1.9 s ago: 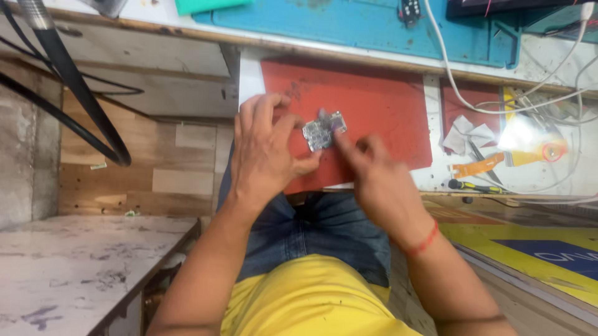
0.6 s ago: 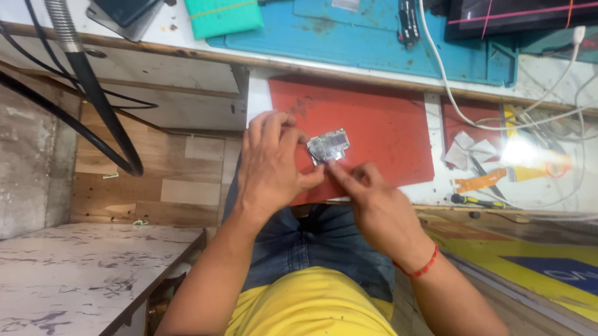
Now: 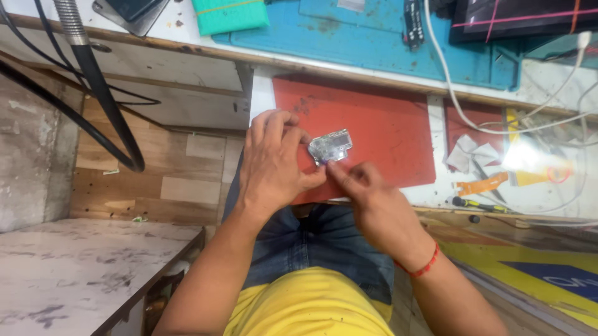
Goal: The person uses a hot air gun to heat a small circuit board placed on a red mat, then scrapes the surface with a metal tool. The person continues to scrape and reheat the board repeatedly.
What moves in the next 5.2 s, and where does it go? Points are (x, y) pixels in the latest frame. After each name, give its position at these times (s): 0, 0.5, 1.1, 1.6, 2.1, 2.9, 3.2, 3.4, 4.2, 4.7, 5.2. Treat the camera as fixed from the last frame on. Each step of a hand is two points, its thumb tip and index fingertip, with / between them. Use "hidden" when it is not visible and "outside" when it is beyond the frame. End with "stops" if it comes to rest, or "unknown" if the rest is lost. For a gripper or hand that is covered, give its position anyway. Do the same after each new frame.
purple toothbrush: (327, 162) (328, 157) (355, 135) (350, 136) (331, 140) (338, 155) (351, 136) (348, 136) (349, 136) (329, 160) (326, 152)
right hand: (363, 185)/(340, 152) (359, 183)/(337, 152) (369, 180)/(351, 147) (367, 182)/(349, 147) (358, 181)/(338, 146) (363, 172)/(344, 142) (371, 184)/(349, 155) (368, 180)/(347, 147) (373, 178)/(351, 143) (363, 180)/(341, 150) (365, 179)/(340, 149)

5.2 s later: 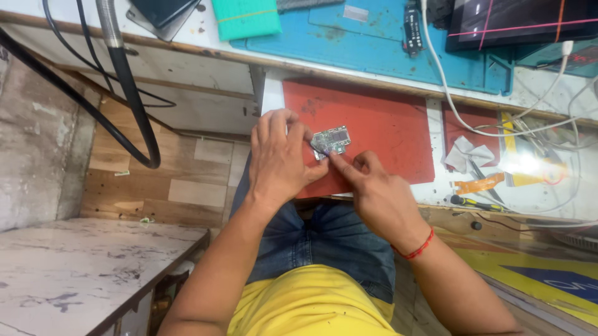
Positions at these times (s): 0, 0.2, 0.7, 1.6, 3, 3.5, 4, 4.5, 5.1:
purple toothbrush: (328, 153) (325, 158) (328, 156) (355, 138) (348, 133) (349, 138) (351, 141) (334, 155) (343, 156)
left hand: (323, 163)/(305, 140) (321, 162)/(306, 137) (320, 165)/(308, 136) (324, 159)/(314, 130) (320, 160)/(308, 135) (320, 162)/(308, 136) (324, 163)/(314, 133) (320, 161)/(311, 134) (322, 169)/(310, 143)
right hand: (364, 179)/(341, 150) (362, 178)/(338, 149) (361, 181)/(337, 149) (372, 174)/(357, 145) (367, 172)/(349, 142) (370, 179)/(349, 148) (369, 176)/(349, 149) (363, 174)/(343, 147) (369, 181)/(350, 156)

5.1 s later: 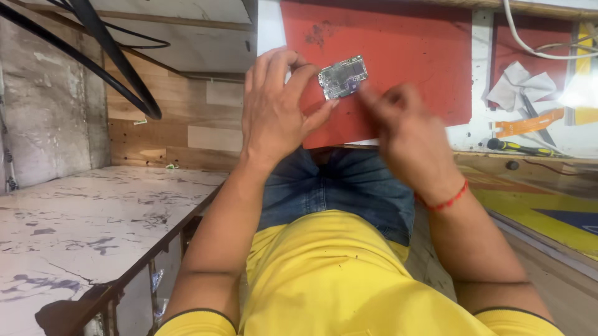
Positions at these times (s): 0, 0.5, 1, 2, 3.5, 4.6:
small circuit board: (343, 77) (348, 76) (351, 73) (350, 61) (352, 77) (354, 83)
purple toothbrush: (356, 88) (356, 94) (359, 90) (371, 60) (355, 97) (375, 65)
left hand: (330, 105)/(314, 73) (335, 105)/(318, 69) (337, 100)/(319, 64) (339, 88)/(322, 52) (339, 109)/(319, 77) (343, 110)/(325, 77)
right hand: (387, 117)/(365, 87) (388, 122)/(366, 86) (396, 114)/(372, 75) (405, 95)/(380, 58) (392, 124)/(369, 93) (403, 118)/(376, 78)

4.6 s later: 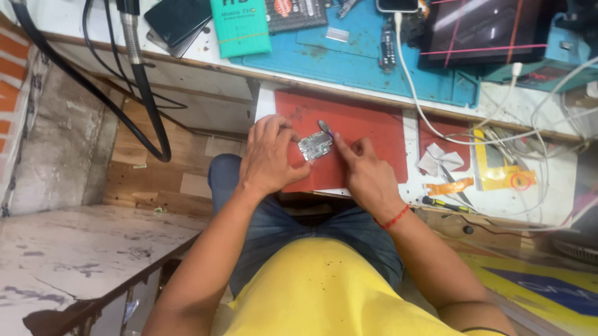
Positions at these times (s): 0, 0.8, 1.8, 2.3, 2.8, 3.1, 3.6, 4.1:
purple toothbrush: (332, 133) (336, 140) (328, 132) (333, 136) (335, 133) (327, 147) (326, 152) (325, 156)
left hand: (308, 163)/(295, 139) (306, 154)/(296, 137) (307, 161)/(292, 136) (308, 161)/(296, 138) (311, 165)/(297, 142) (312, 162)/(302, 138) (314, 163)/(301, 142) (314, 168)/(303, 150)

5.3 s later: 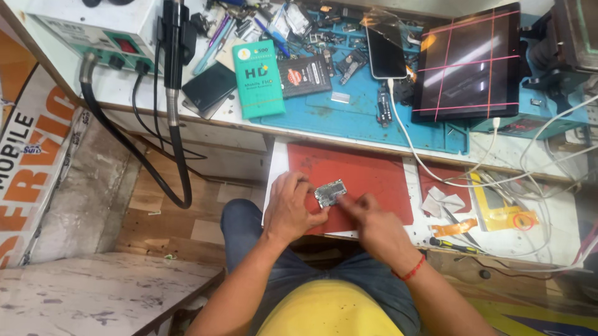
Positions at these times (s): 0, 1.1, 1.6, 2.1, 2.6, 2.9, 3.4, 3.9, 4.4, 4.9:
purple toothbrush: (335, 198) (341, 193) (343, 193) (345, 184) (347, 182) (342, 182) (337, 191) (331, 197) (327, 201) (340, 192)
right hand: (359, 221)/(339, 198) (363, 217)/(345, 191) (364, 215)/(347, 190) (366, 215)/(347, 190) (367, 214)/(349, 188) (364, 216)/(343, 190) (358, 218)/(339, 192) (357, 215)/(337, 192) (356, 218)/(334, 192) (362, 213)/(343, 189)

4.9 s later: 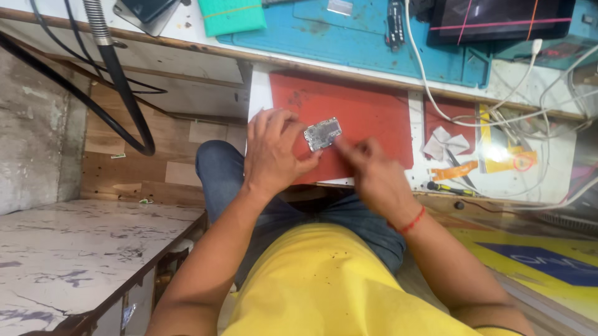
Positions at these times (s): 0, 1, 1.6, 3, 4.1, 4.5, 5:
purple toothbrush: (335, 139) (332, 119) (332, 136) (324, 144) (341, 125) (334, 138) (337, 133)

